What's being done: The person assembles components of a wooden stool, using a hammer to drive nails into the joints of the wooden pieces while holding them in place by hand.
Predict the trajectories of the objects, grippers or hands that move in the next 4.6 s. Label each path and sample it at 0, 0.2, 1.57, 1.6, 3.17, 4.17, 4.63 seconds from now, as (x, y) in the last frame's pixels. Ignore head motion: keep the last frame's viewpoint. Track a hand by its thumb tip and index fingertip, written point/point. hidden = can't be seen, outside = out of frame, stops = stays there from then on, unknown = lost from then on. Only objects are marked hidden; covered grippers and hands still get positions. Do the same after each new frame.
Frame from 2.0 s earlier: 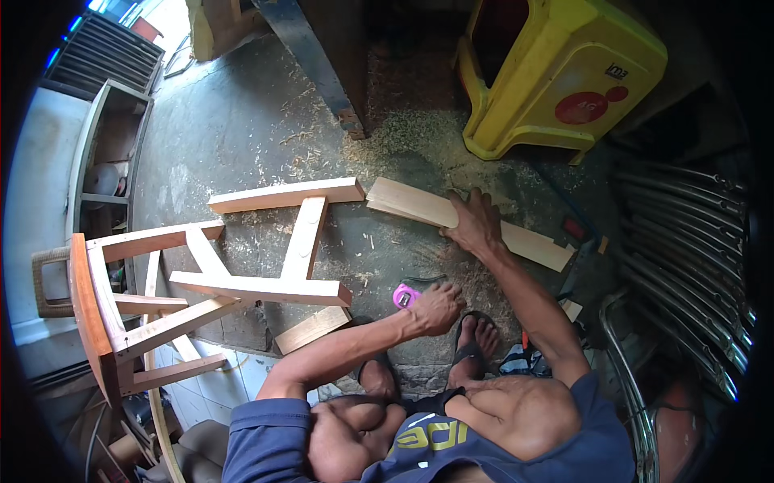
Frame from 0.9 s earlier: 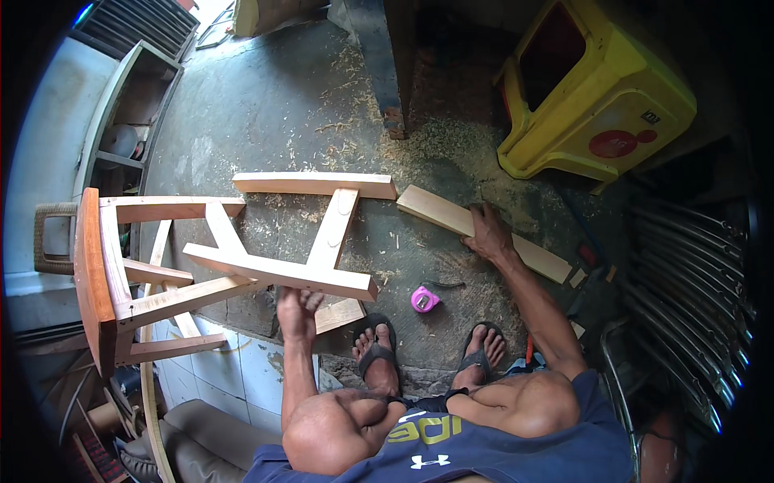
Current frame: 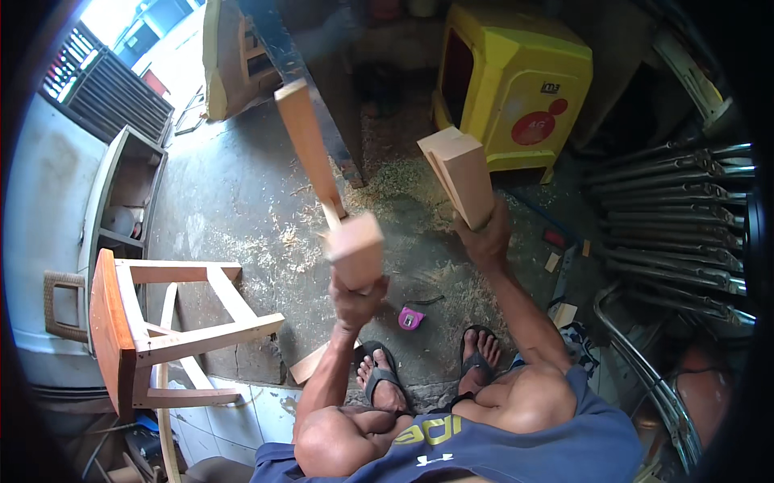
H-shaped wooden leg frame: (336, 223) (348, 231) (284, 227) (284, 225) (313, 203) stops
long wooden plank: (466, 181) (473, 178) (444, 227) (450, 233) (429, 250) (402, 269) (425, 261)
long wooden plank: (445, 179) (449, 168) (436, 238) (439, 241) (426, 259) (402, 277) (429, 266)
short wooden block: (314, 361) (314, 361) (314, 361) (314, 361) (314, 361) (314, 361) (335, 346)
left hand: (375, 274)/(350, 258) (396, 290)/(371, 271) (202, 243)/(207, 238) (203, 242)/(210, 238) (453, 257)/(459, 242) (447, 273)/(452, 248) (340, 361)/(332, 334)
right hand: (459, 215)/(482, 192) (460, 212)/(487, 190) (435, 230)/(442, 209) (435, 235)/(441, 215) (418, 333)/(415, 322) (521, 313)/(533, 301) (494, 295)/(498, 280)

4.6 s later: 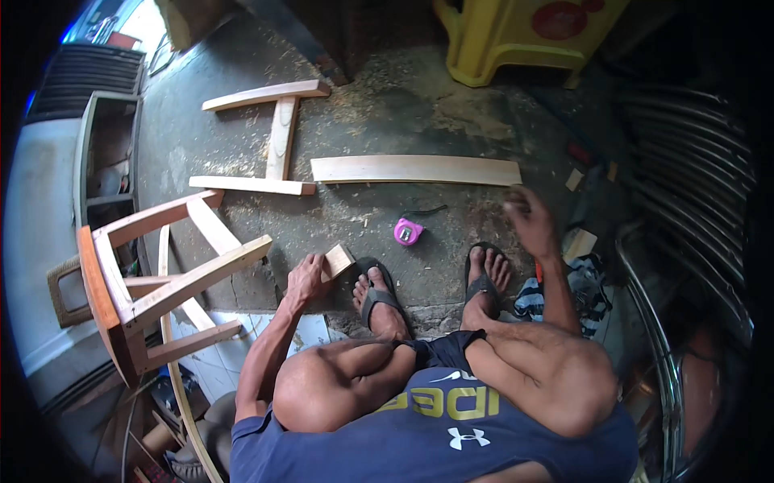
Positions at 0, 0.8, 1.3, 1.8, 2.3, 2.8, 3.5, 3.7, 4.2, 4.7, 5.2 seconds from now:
long wooden plank: (416, 169) (412, 144) (379, 100) (372, 101) (366, 127) (373, 123) (400, 120) (399, 121) (400, 119) (395, 117) (406, 111)
short wooden block: (324, 269) (530, 190) (448, 129) (444, 127) (465, 141) (467, 142) (462, 137) (460, 136) (461, 135) (457, 133) (463, 148)
left hand: (332, 284)/(323, 255) (459, 151)/(458, 111) (448, 112)/(449, 51) (433, 118)/(431, 72) (471, 129)/(466, 89) (457, 132)/(459, 90) (463, 135)/(468, 82) (461, 133)/(466, 84) (460, 131)/(467, 84) (459, 131)/(464, 86) (462, 137)/(477, 89)
right hand: (498, 211)/(502, 194) (510, 200)/(519, 176) (450, 150)/(445, 122) (447, 149)/(441, 122) (467, 144)/(458, 126) (468, 151)/(464, 129) (453, 154)/(448, 127) (451, 156)/(447, 128) (451, 156)/(447, 129) (445, 155)/(442, 129) (542, 236)/(553, 222)

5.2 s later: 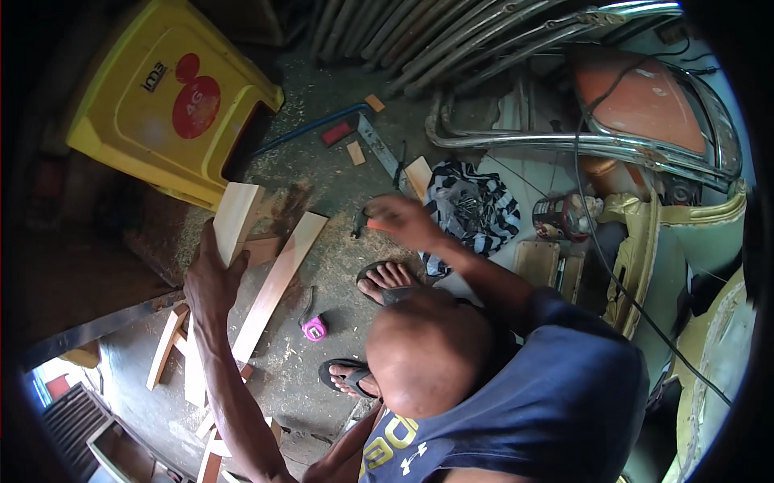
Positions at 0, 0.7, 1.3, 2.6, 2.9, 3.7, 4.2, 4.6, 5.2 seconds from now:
long wooden plank: (208, 284) (209, 281) (211, 281) (211, 311) (211, 313) (209, 310) (200, 355) (235, 349) (226, 336)
metal nail: hidden hidden hidden (217, 248) (217, 249) hidden hidden hidden (245, 269)
left hand: (243, 257)/(213, 221) (238, 262)/(204, 222) (241, 259)/(209, 217) (247, 254)/(216, 225) (254, 259)/(222, 232) (248, 256)/(214, 223) (222, 314)/(176, 294) (244, 305)/(213, 294) (252, 282)/(239, 269)
right hand: (376, 220)/(369, 202) (490, 217)/(492, 214) (489, 209)/(491, 209) (216, 253)/(210, 242) (221, 251)/(208, 242) (261, 187)/(254, 172) (288, 200)/(283, 197) (244, 222)/(239, 221) (248, 274)/(245, 263)

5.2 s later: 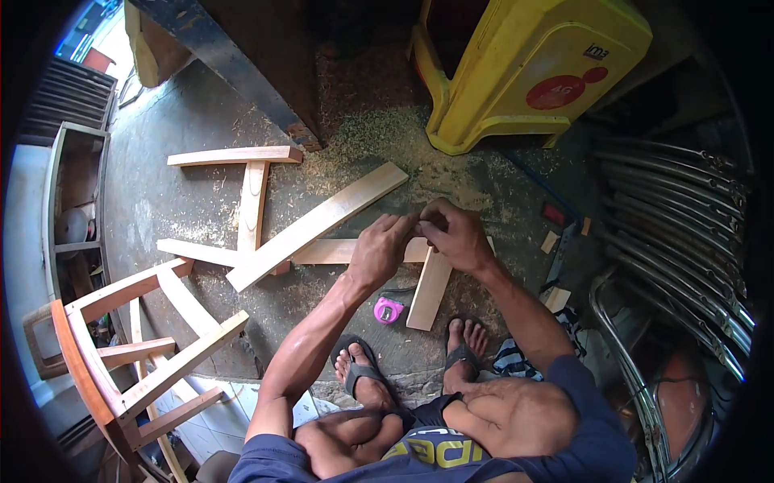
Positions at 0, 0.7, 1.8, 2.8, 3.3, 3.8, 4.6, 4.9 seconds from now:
long wooden plank: (318, 223) (318, 223) (318, 223) (357, 189) (365, 179) stops
orange-handled claw hammer: (510, 307) (512, 307) (411, 196) (515, 231) (513, 224) (491, 205) (470, 203) (460, 198)
metal nail: (418, 219) (356, 189) (365, 193) (411, 176) (422, 171) stops
left hand: (407, 233)/(412, 211) (353, 190)/(352, 184) (359, 197)/(364, 189) (396, 191)/(391, 153) (406, 190)/(403, 154) (422, 196)/(420, 188) (415, 183)/(413, 164) (411, 185)/(414, 175)
right hand: (421, 228)/(427, 216) (512, 331)/(523, 325) (429, 233)/(433, 220) (500, 263)/(520, 250) (504, 253)/(507, 254) (485, 231)/(492, 232) (463, 215)/(460, 228) (455, 219)/(450, 229)

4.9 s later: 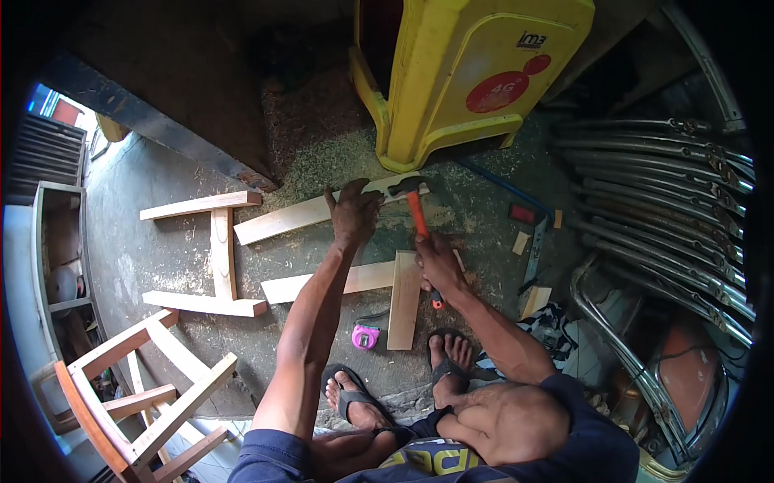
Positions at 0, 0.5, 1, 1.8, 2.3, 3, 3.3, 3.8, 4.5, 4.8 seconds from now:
long wooden plank: (329, 206) (328, 210) (326, 206) (331, 206) (329, 195) (278, 219) (295, 218) (314, 233) (319, 252) (321, 253)
short wooden block: (405, 301) (405, 301) (405, 301) (405, 301) (405, 301) (387, 227) (384, 236) (389, 248) (398, 261) (396, 260)
orange-handled claw hammer: (418, 219) (405, 203) (421, 217) (434, 209) (507, 251) (507, 260) stops
metal nail: (385, 193) (380, 195) (388, 192) (385, 192) (384, 175) (330, 186) (378, 189) (386, 209) (393, 228) (391, 228)
left hand: (375, 208)/(377, 198) (362, 217)/(356, 185) (369, 210)/(363, 179) (367, 212)/(361, 182) (362, 198)/(358, 161) (337, 237)/(299, 192) (371, 237)/(337, 193) (381, 249)/(353, 208) (383, 256)/(355, 222) (381, 256)/(356, 222)
right hand: (419, 238)/(417, 248) (421, 244)/(424, 230) (431, 245)/(439, 245) (440, 245)/(446, 244) (482, 265)/(487, 260) (391, 238)/(373, 204) (386, 243)/(369, 215) (388, 249)/(374, 222) (393, 259)/(378, 233) (390, 257)/(376, 227)

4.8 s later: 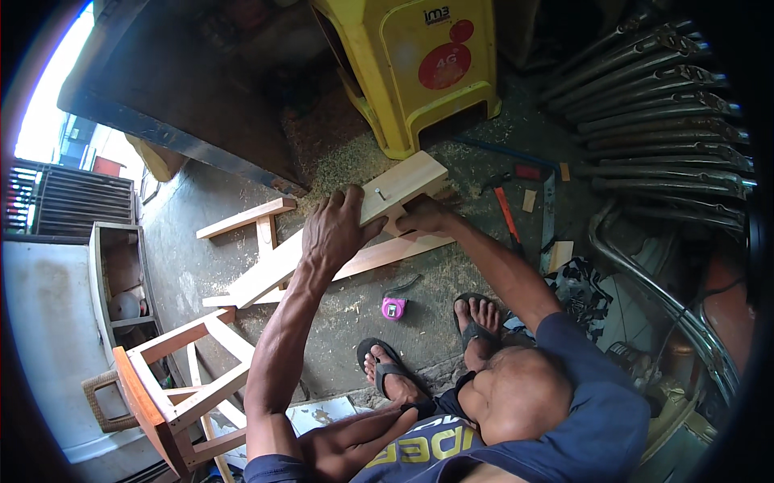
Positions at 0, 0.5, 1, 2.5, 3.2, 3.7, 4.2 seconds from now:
short wooden block: (395, 223) (397, 224) (394, 225) (396, 223) (372, 231) stops
orange-handled claw hammer: (507, 213) (507, 213) (507, 213) (507, 213) (503, 202) (428, 211) (588, 302)
metal nail: (381, 194) (382, 197) (383, 199) (383, 200) (386, 200) (398, 192) (405, 193)
left hand: (382, 221)/(356, 197) (383, 224)/(358, 199) (383, 227)/(357, 201) (383, 225)/(358, 202) (383, 224)/(357, 194) (392, 221)/(367, 189) (397, 222)/(372, 193)
right hand: (401, 229)/(389, 208) (404, 232)/(392, 213) (404, 231)/(389, 210) (407, 233)/(396, 207) (508, 220)/(508, 223) (463, 237)/(470, 228) (486, 266)/(479, 245)

